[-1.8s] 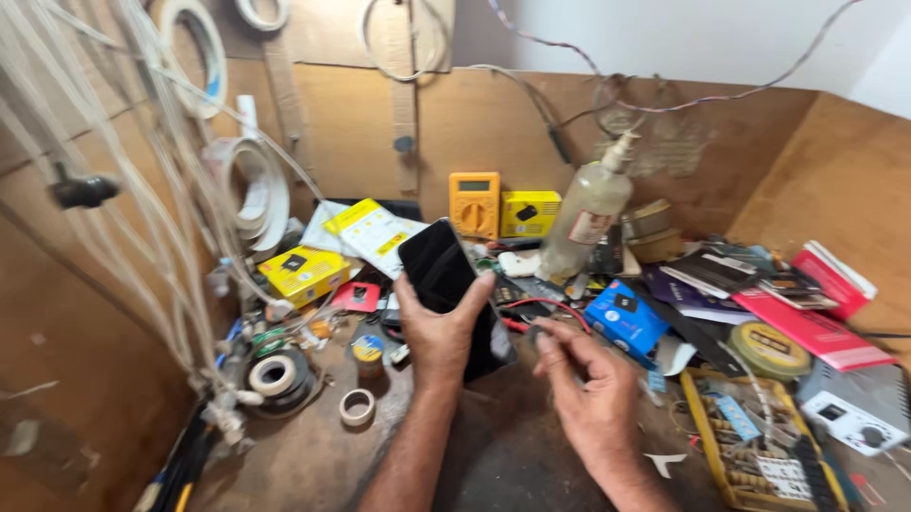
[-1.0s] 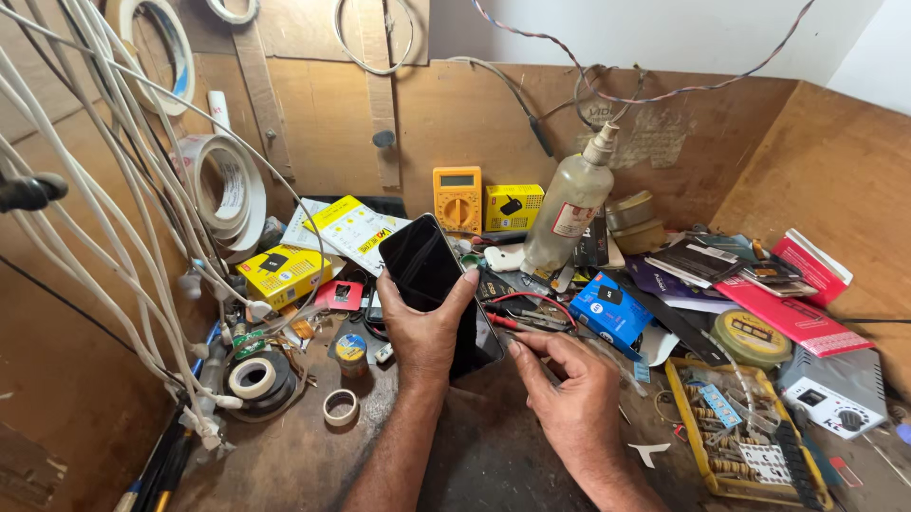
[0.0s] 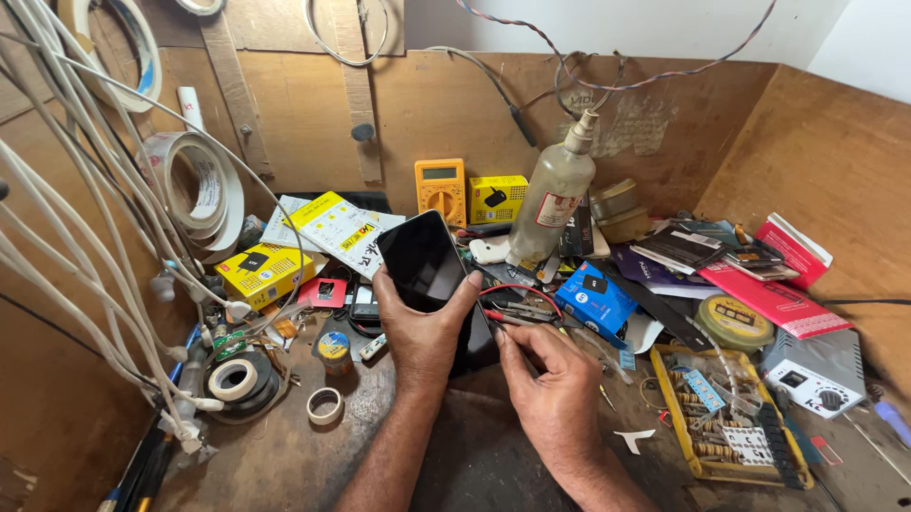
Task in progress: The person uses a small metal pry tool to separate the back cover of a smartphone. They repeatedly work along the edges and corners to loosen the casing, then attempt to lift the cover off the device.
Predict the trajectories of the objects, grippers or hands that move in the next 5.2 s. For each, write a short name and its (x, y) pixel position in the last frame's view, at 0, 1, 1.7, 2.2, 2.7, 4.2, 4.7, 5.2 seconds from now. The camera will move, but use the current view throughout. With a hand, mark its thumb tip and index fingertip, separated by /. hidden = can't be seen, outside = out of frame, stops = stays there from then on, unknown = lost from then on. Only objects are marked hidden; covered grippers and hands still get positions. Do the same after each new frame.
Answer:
small metal pry blade with blue handle: (518, 347) (515, 356) (516, 345) (521, 363) (508, 366) (521, 344) (521, 358) (551, 336)
left hand: (476, 276)/(417, 253) (469, 273)/(412, 259) (473, 278)/(417, 261) (474, 278)/(413, 267) (467, 275)/(407, 264) (478, 286)/(424, 274) (462, 276)/(407, 265) (413, 273)/(397, 252)
right hand: (501, 339)/(504, 335) (501, 347)/(505, 345) (496, 332)/(501, 327) (503, 352)/(506, 354) (495, 354)/(502, 353) (500, 335)/(506, 339) (500, 346)/(502, 343) (522, 326)/(534, 329)

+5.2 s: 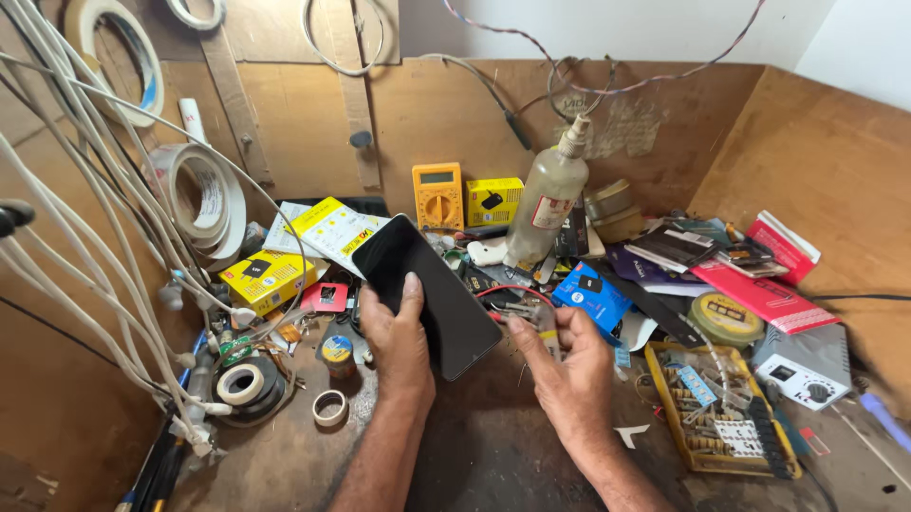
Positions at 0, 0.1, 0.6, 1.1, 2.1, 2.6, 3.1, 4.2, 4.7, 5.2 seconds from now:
black smartphone: (427, 296) (421, 293) (504, 330) (499, 314) (464, 331) (465, 337) stops
small metal pry blade with blue handle: (548, 336) (554, 335) (572, 399) (529, 355) (461, 283) (439, 277) (425, 271) (420, 270) (427, 275) (437, 296)
left hand: (412, 276)/(396, 255) (409, 276)/(391, 263) (470, 340)/(483, 322) (454, 275)/(437, 251) (393, 264)/(420, 266) (396, 267)/(432, 272) (397, 267)/(432, 272) (398, 270)/(434, 276) (396, 270)/(434, 283) (400, 275)/(430, 287)
right hand: (520, 326)/(532, 329) (523, 319)/(535, 329) (535, 301)/(523, 319) (522, 315)/(519, 334) (455, 285)/(454, 292) (428, 278)/(430, 273) (418, 273)/(424, 265) (413, 274)/(419, 263) (423, 285)/(428, 278) (425, 288)/(425, 294)

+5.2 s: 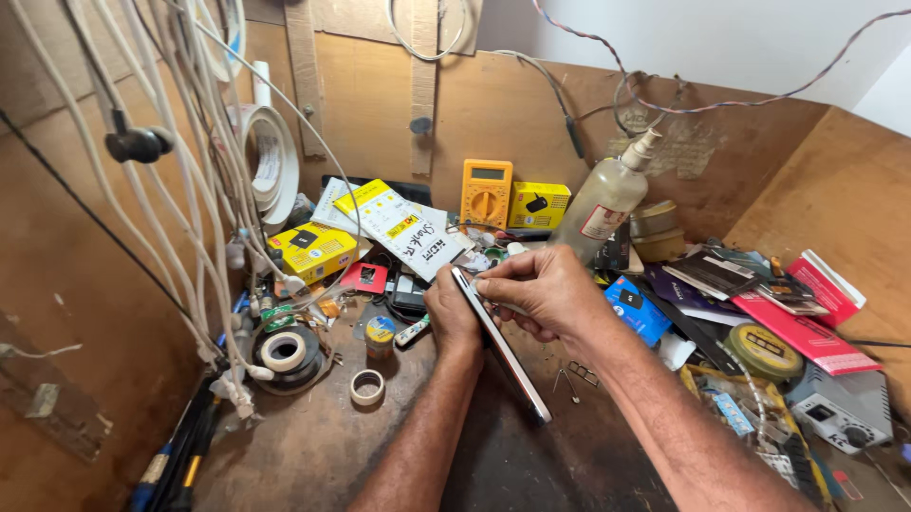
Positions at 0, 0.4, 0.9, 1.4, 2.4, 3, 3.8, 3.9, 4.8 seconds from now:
black smartphone: (500, 344) (502, 345) (501, 341) (502, 346) (500, 345) (496, 343) (511, 339) (512, 338) (525, 333)
small metal pry blade with blue handle: (492, 294) (497, 297) (503, 296) (515, 313) (538, 348) (554, 369) (594, 382) (596, 383) (607, 373)
left hand: (444, 268)/(473, 285) (448, 269)/(476, 287) (448, 270)/(475, 286) (449, 268)/(477, 289) (450, 268)/(474, 284) (446, 269)/(474, 284) (440, 266)/(466, 282) (439, 265)/(461, 284) (476, 245)/(485, 278)
right hand: (482, 284)/(479, 291) (486, 288)/(481, 292) (487, 291)/(486, 292) (492, 304)/(493, 295) (517, 347)/(517, 346) (528, 371)/(532, 357) (554, 354)/(557, 362) (567, 353)/(565, 361) (577, 346)/(585, 362)

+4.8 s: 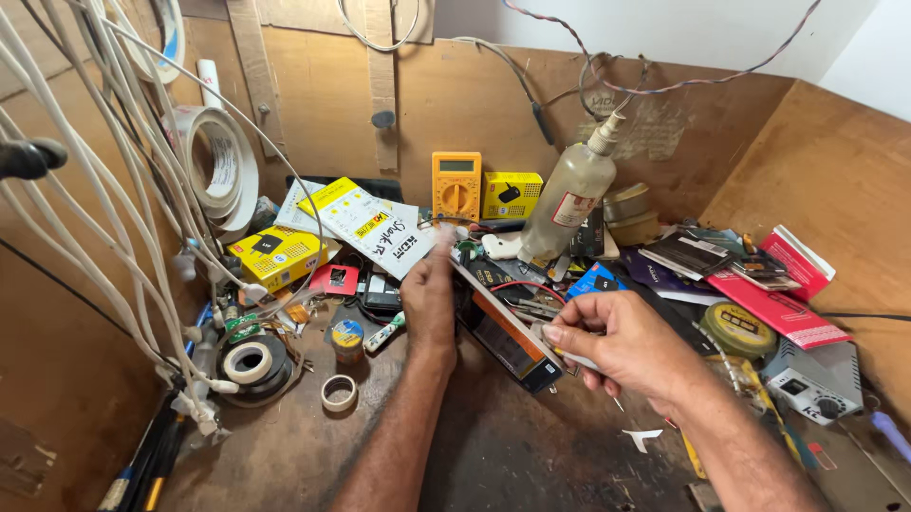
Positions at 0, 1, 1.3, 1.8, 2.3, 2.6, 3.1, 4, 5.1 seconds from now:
black smartphone: (498, 321) (509, 319) (495, 315) (498, 292) (550, 275) (528, 316) (488, 307) (483, 313) (483, 324)
small metal pry blade with blue handle: (578, 357) (597, 351) (632, 365) (587, 381) (647, 266) (620, 244) (603, 230) (542, 264) (538, 257)
left hand: (443, 236)/(455, 269) (475, 254)/(469, 269) (456, 251)/(454, 264) (462, 248)/(443, 267) (535, 290)/(522, 269) (560, 329)/(498, 222) (526, 283)/(454, 213) (517, 283)/(432, 223) (524, 296)/(437, 228)
right hand: (548, 332)/(557, 348) (560, 338)/(568, 351) (600, 320)/(600, 335) (579, 297)/(546, 337) (619, 247)/(623, 262) (560, 261)/(566, 287) (590, 211)/(549, 261) (523, 258)/(524, 247) (519, 247)/(519, 256)

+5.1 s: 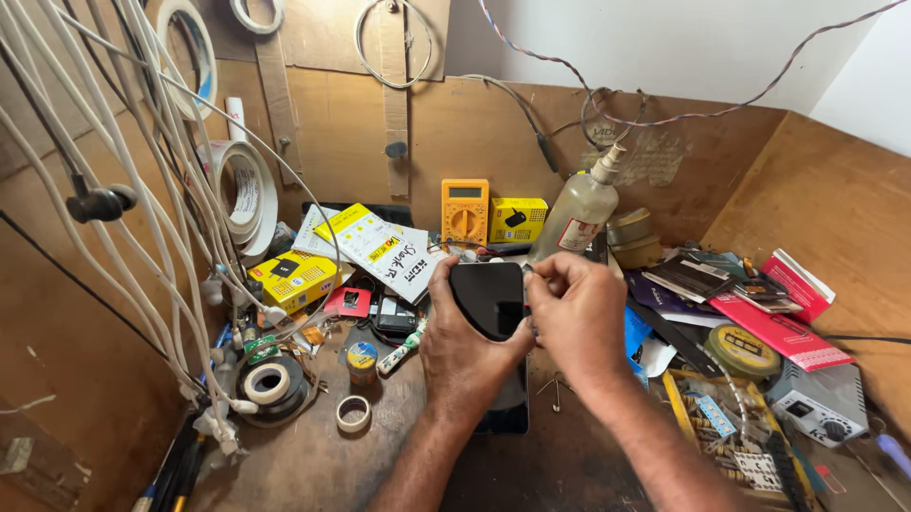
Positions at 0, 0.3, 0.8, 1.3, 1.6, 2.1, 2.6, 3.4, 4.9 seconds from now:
black smartphone: (491, 346) (494, 348) (497, 349) (497, 350) (497, 346) (508, 338) (508, 329) (514, 329) (519, 342)
small metal pry blade with blue handle: (544, 282) (552, 283) (551, 279) (545, 276) (554, 267) (595, 300) (595, 338) (587, 270) (556, 270)
left hand: (530, 319)/(448, 254) (530, 329)/(462, 254) (529, 331)/(462, 251) (530, 334)/(462, 254) (533, 327)/(467, 246) (543, 338)/(481, 243) (540, 344)/(488, 248) (540, 343)/(494, 249) (545, 358)/(509, 267)
right hand: (525, 271)/(525, 280) (535, 276)/(539, 287) (539, 280)/(545, 282) (542, 277)/(544, 281) (538, 271)/(539, 264) (572, 268)/(568, 272) (582, 339)/(593, 338) (570, 275)/(566, 256) (542, 275)/(541, 261)

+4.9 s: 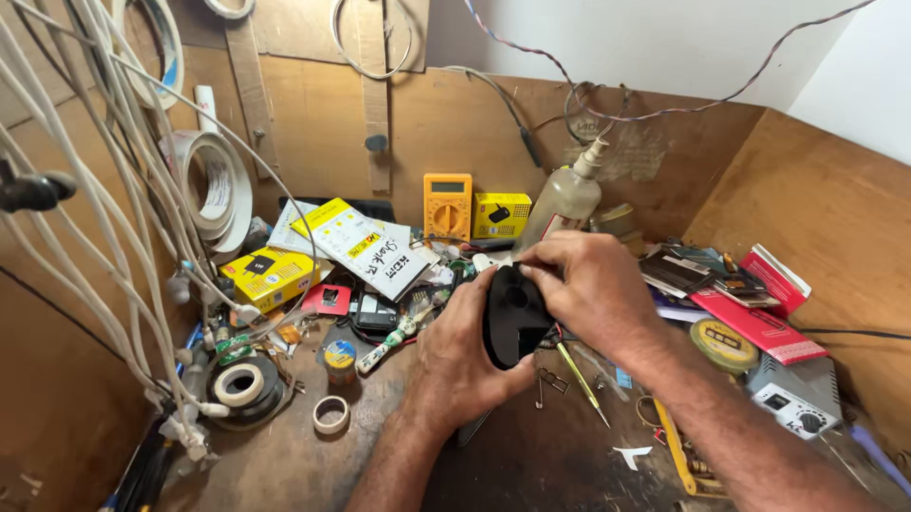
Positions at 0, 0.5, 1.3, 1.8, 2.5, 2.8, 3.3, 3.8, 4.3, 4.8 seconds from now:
black smartphone: (501, 341) (495, 332) (522, 327) (499, 307) (461, 329) (459, 325) (453, 328) stops
small metal pry blade with blue handle: (538, 267) (578, 327) (603, 371) stops
left hand: (528, 357)/(491, 265) (526, 342)/(476, 247) (545, 363)/(491, 246) (448, 285)/(457, 289) (436, 279)/(444, 284) (436, 279)/(442, 284) (437, 279)/(442, 281) (443, 283)/(438, 284) (454, 287)/(451, 286) (405, 280)/(446, 289)
right hand: (524, 272)/(524, 258) (567, 312)/(574, 309) (537, 276)/(525, 288) (561, 321)/(543, 318) (519, 367)/(512, 338) (510, 371)/(506, 335) (506, 375)/(505, 343) (502, 390)/(502, 361) (502, 400)/(504, 377) (490, 410)/(487, 378)

